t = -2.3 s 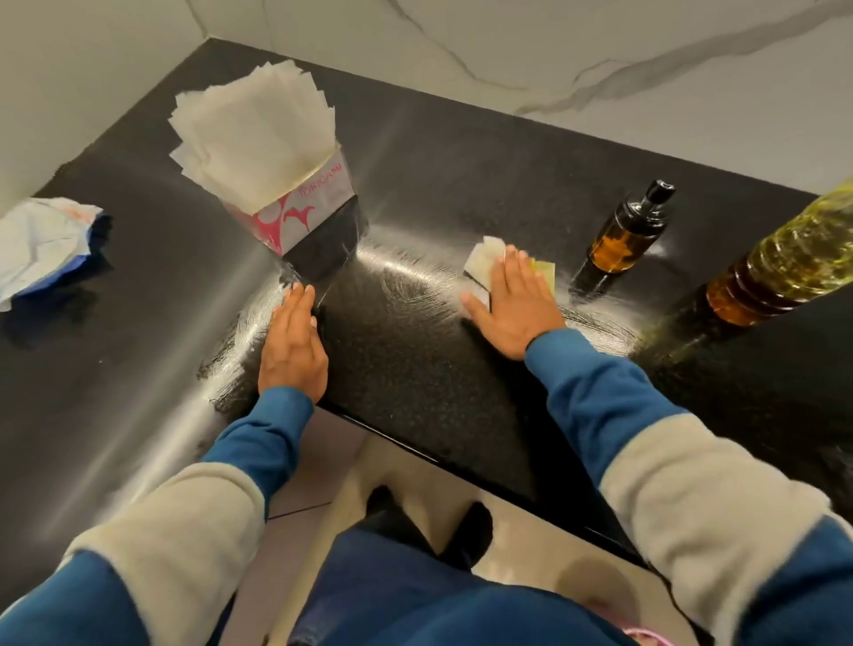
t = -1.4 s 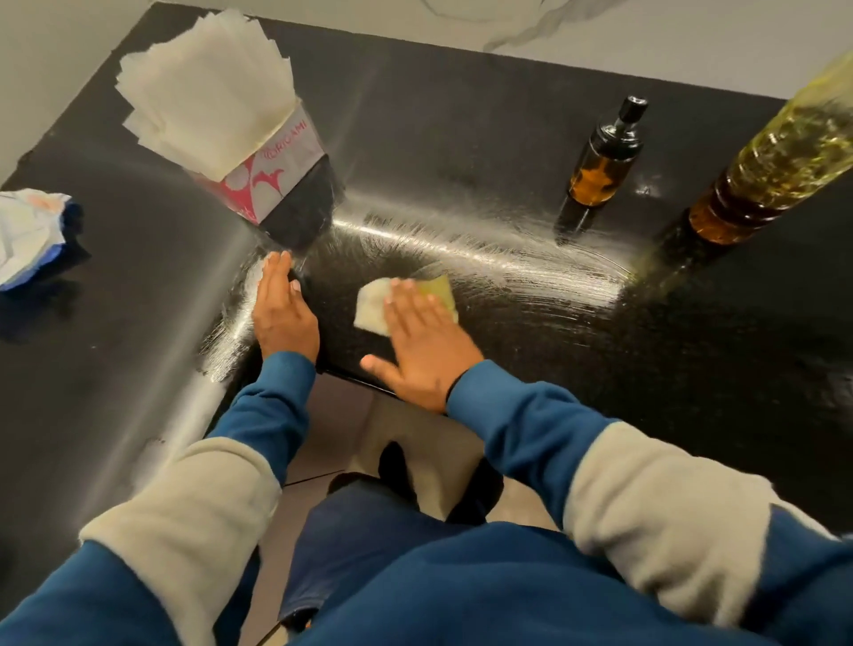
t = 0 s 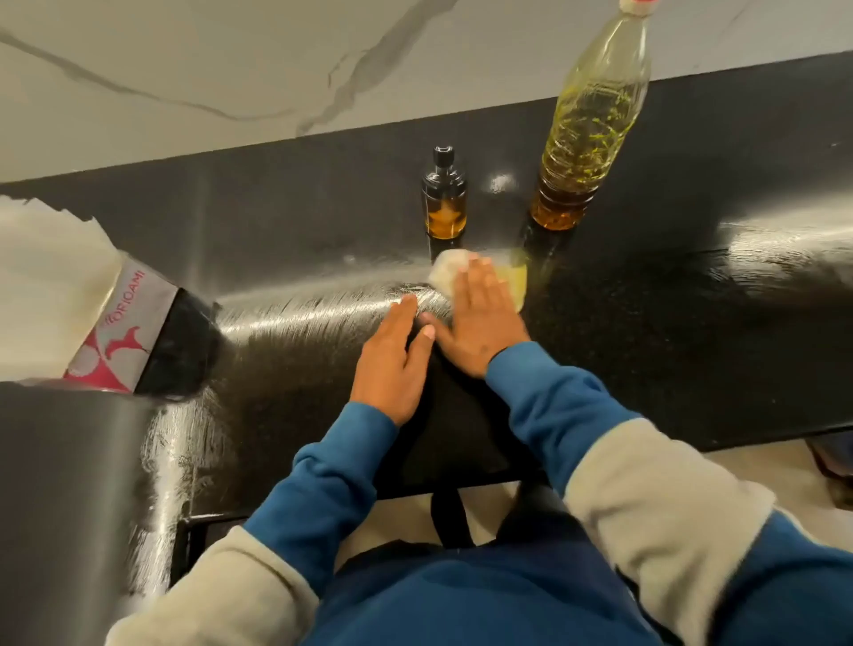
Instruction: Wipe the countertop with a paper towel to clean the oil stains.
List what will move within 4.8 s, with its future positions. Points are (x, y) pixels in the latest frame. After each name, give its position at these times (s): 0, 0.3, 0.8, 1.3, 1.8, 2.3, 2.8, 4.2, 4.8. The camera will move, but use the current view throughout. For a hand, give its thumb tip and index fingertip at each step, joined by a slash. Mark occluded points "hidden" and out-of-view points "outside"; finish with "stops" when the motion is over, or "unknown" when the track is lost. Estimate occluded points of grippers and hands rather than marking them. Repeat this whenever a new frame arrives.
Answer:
oil-stained white paper towel: (477, 277) (469, 307) (417, 286) (615, 258) (675, 232) (562, 305) (770, 282) (438, 391) (460, 385)
left hand: (426, 329)/(411, 297) (403, 328)/(393, 297) (418, 314)/(395, 289) (581, 316)/(552, 291) (597, 314)/(565, 286) (590, 333)/(551, 307) (688, 333)/(646, 302) (458, 429)/(422, 407) (430, 460)/(392, 430)
right hand: (428, 314)/(465, 267) (431, 353)/(456, 295) (401, 336)/(401, 283) (585, 301)/(601, 251) (625, 256)/(663, 223) (559, 370)/(537, 312) (733, 326)/(751, 275) (445, 462)/(413, 395) (442, 459)/(445, 371)

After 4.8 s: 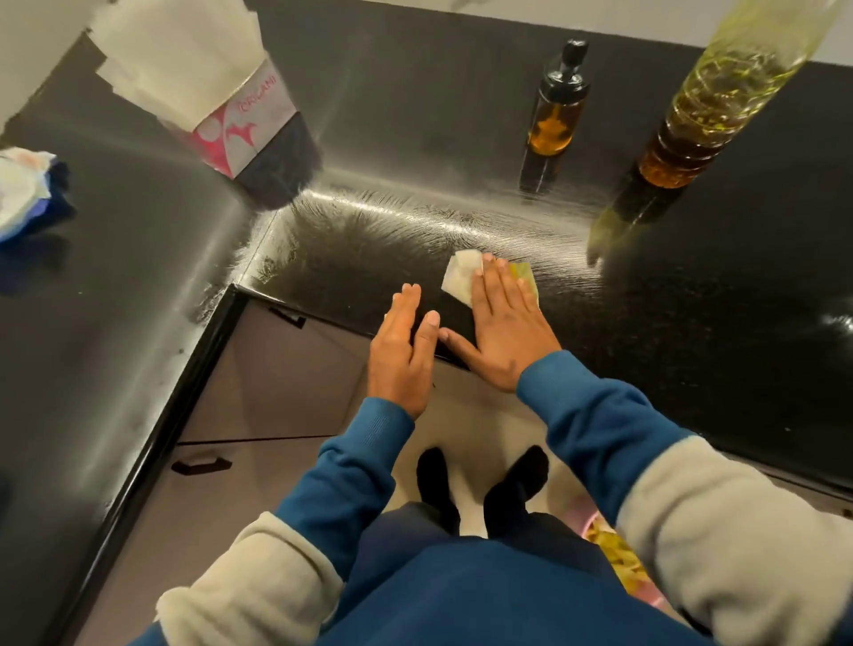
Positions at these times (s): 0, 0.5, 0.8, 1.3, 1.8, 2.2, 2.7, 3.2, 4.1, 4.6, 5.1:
oil-stained white paper towel: (488, 278) (367, 258) (348, 286) (513, 308) (751, 355) (756, 246) (534, 195) (320, 226) (288, 259) (564, 251) (531, 242)
left hand: (432, 315)/(414, 287) (312, 315)/(288, 284) (337, 311)/(320, 280) (522, 325)/(525, 296) (637, 349)/(639, 303) (554, 292)/(533, 242) (443, 283)/(412, 244) (284, 319)/(259, 277) (255, 323)/(251, 270) (426, 299)/(446, 255) (359, 286)/(358, 243)
right hand: (443, 327)/(481, 266) (324, 306)/(358, 247) (324, 336)/(332, 277) (469, 361)/(499, 296) (674, 372)/(749, 342) (676, 264)/(750, 238) (474, 229)/(527, 187) (285, 270)/(307, 219) (255, 298)/(276, 248) (512, 271)/(567, 242) (468, 257)/(533, 232)

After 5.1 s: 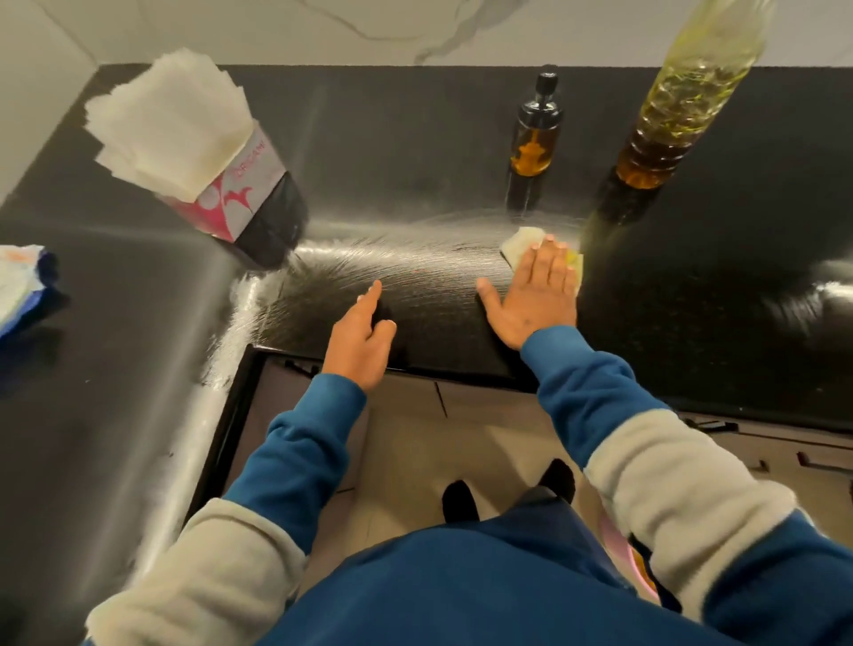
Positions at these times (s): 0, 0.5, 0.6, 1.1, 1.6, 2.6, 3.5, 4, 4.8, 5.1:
oil-stained white paper towel: (540, 256) (386, 314) (412, 323) (610, 319) (521, 273) (434, 197) (567, 230) (775, 230) (806, 250) (754, 319)
left hand: (384, 323)/(375, 283) (362, 319)/(337, 276) (391, 323)/(374, 282) (542, 336)/(545, 292) (521, 289)/(518, 238) (386, 299)/(364, 267) (536, 305)/(526, 256) (609, 315)/(604, 271) (676, 351)/(688, 307) (665, 349)/(670, 301)
right hand: (483, 279)/(538, 247) (359, 378)/(351, 317) (378, 392)/(372, 328) (563, 352)/(605, 304) (473, 328)/(485, 269) (392, 236)/(429, 189) (530, 264)/(564, 220) (719, 254)/(773, 229) (752, 271)/(798, 244) (729, 358)/(733, 309)

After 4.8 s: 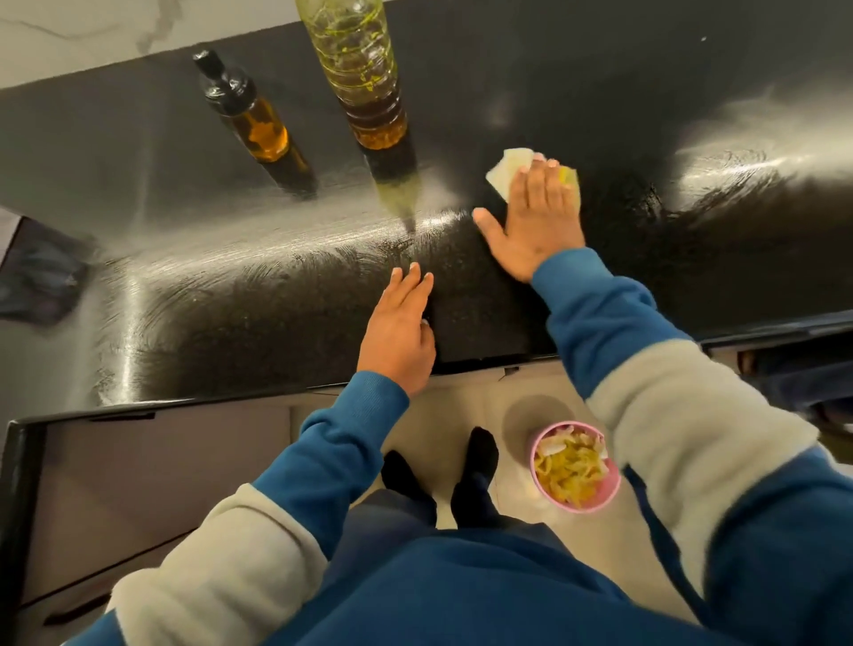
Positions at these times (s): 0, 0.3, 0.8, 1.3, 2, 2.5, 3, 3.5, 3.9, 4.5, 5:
oil-stained white paper towel: (529, 178) (476, 267) (485, 264) (467, 339) (368, 207) (217, 359) (168, 308) outside outside (135, 244) (359, 227)
left hand: (418, 316)/(423, 268) (408, 317)/(405, 267) (421, 347)/(428, 288) (363, 372)/(349, 320) (280, 386)/(255, 339) (195, 423)/(161, 371) (122, 444)/(81, 395) (11, 510)/outside (4, 511)/outside (140, 361)/(117, 323) (307, 351)/(303, 304)
right hand: (482, 214)/(530, 171) (448, 315)/(469, 258) (452, 307)/(479, 253) (448, 406)/(454, 335) (337, 254)/(366, 199) (210, 411)/(208, 354) (153, 366)/(170, 298) outside outside (124, 285)/(140, 232) (332, 269)/(370, 217)

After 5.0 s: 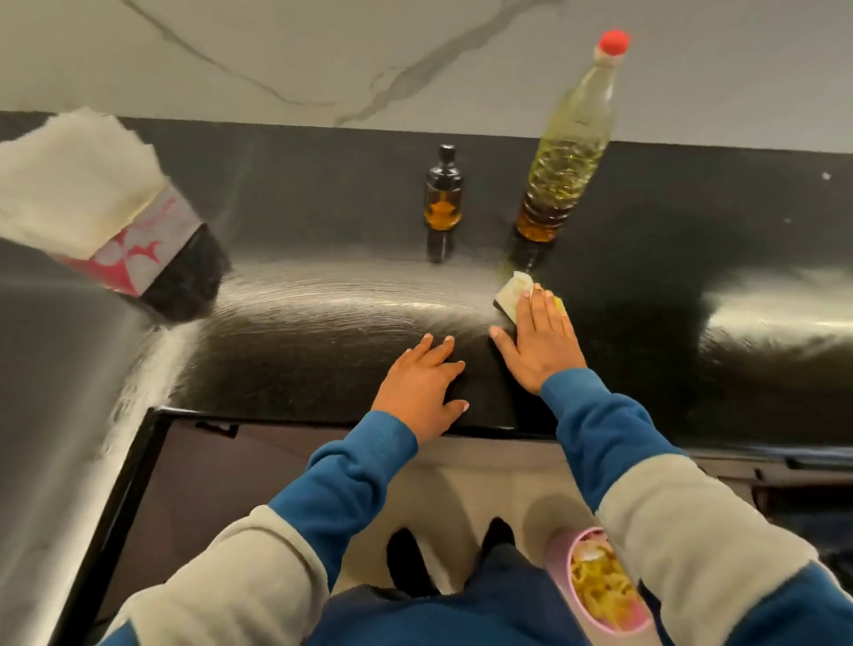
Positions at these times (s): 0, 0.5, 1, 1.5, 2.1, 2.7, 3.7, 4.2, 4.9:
oil-stained white paper towel: (525, 298) (599, 402) (391, 340) (402, 316) (681, 340) (531, 285) (662, 426) (645, 428) (647, 391)
left hand: (467, 397)/(463, 353) (491, 406)/(483, 358) (339, 387)/(340, 358) (378, 377)/(366, 342) (589, 413)/(579, 369) (528, 393)/(513, 355) (661, 412)/(646, 409) (614, 441)/(650, 443) (628, 428)/(594, 386)
right hand: (496, 328)/(529, 293) (561, 437)/(596, 393) (358, 389)/(383, 331) (374, 356)/(399, 307) (645, 369)/(681, 337) (512, 308)/(522, 276) (662, 420)/(666, 397) (671, 407)/(653, 414) (679, 395)/(657, 374)

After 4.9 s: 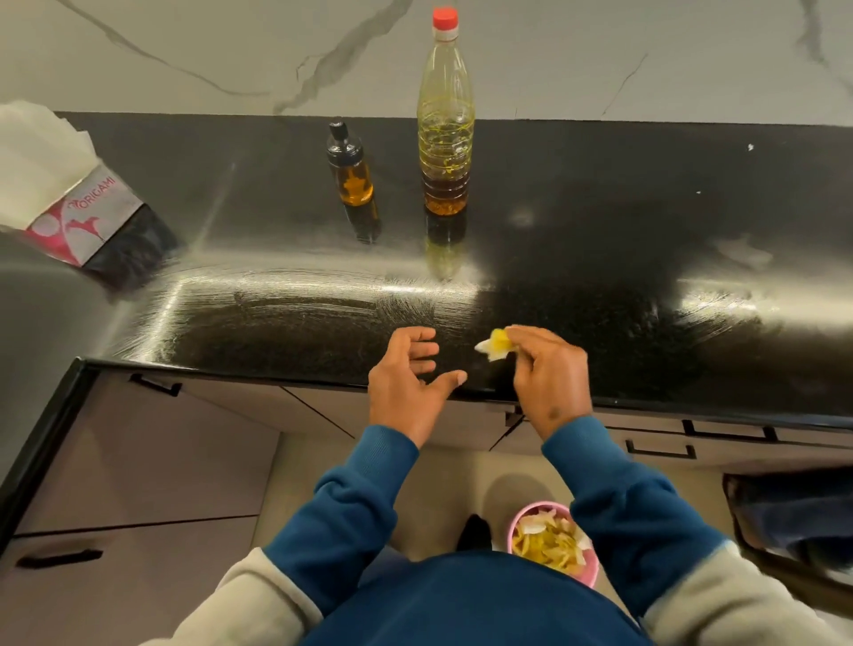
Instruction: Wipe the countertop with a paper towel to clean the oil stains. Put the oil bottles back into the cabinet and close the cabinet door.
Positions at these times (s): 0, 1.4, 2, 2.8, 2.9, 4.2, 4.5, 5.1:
oil-stained white paper towel: (497, 345) hidden (140, 286) (498, 357) (503, 379) (568, 556) (563, 560) hidden
left hand: (465, 375)/(435, 336) (173, 289)/(173, 275) (153, 366)/(131, 319) (419, 374)/(433, 342) (458, 388)/(471, 356) (555, 560)/(571, 555) (547, 559)/(556, 554) (555, 545)/(563, 548)
right hand: (524, 349)/(508, 329) (184, 353)/(191, 328) (137, 318)/(131, 287) (511, 389)/(505, 354) (520, 401)/(513, 385) (570, 559)/(572, 554) (558, 563)/(568, 570) (575, 576)/(572, 571)

